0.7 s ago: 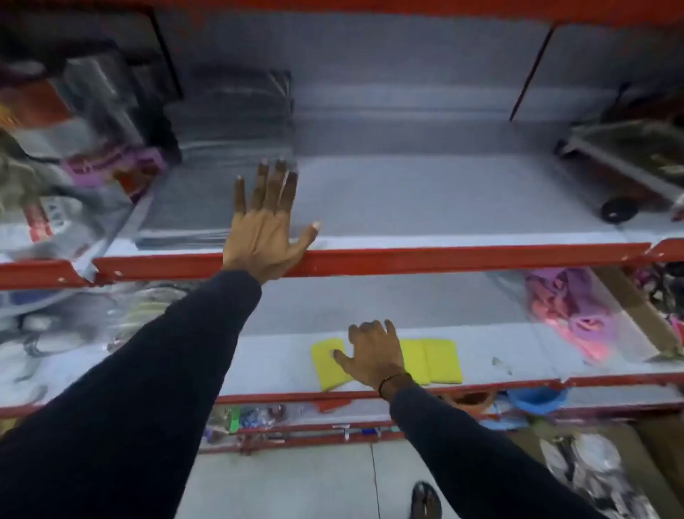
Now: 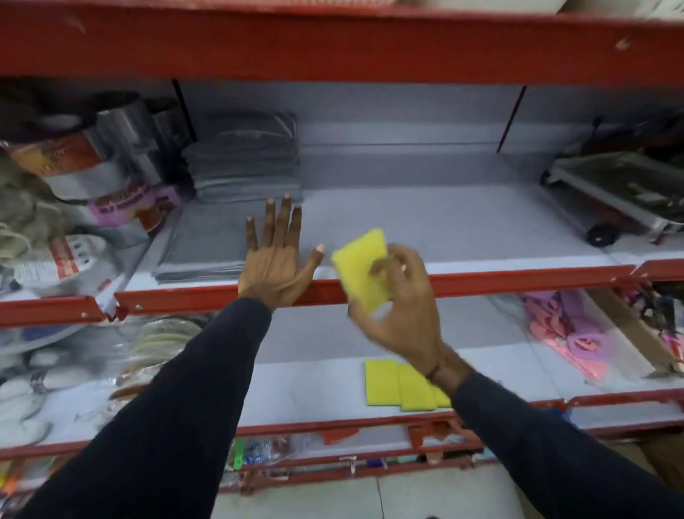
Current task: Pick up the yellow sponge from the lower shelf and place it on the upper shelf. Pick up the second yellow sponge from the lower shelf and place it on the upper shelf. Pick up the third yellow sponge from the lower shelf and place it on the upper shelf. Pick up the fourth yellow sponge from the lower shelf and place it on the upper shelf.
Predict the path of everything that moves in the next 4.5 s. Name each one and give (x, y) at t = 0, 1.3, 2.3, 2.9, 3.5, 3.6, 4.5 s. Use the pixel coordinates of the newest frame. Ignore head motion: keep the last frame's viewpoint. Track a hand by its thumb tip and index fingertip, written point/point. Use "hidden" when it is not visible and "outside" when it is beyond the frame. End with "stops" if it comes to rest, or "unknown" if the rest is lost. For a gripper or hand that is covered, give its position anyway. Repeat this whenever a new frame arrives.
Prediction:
yellow sponge: (361, 269) (374, 252) stops
yellow sponge: (382, 382) (392, 280) (434, 253) stops
yellow sponge: (416, 388) (416, 388) (368, 374) (497, 226) (488, 251) stops
yellow sponge: (441, 397) (441, 397) (441, 397) (441, 397) (445, 374) (435, 373) (541, 248)
left hand: (320, 248)/(294, 205) (323, 251)/(296, 212) (323, 249)/(296, 207) (322, 253)/(296, 214) (316, 252)/(295, 210) (317, 253)/(297, 210) (334, 255)/(317, 219)
right hand: (357, 298)/(376, 272) (389, 306)/(405, 275) (367, 399)/(359, 378) (490, 241)/(501, 232) (432, 378)/(456, 362) (427, 392)/(442, 368) (527, 238)/(546, 243)

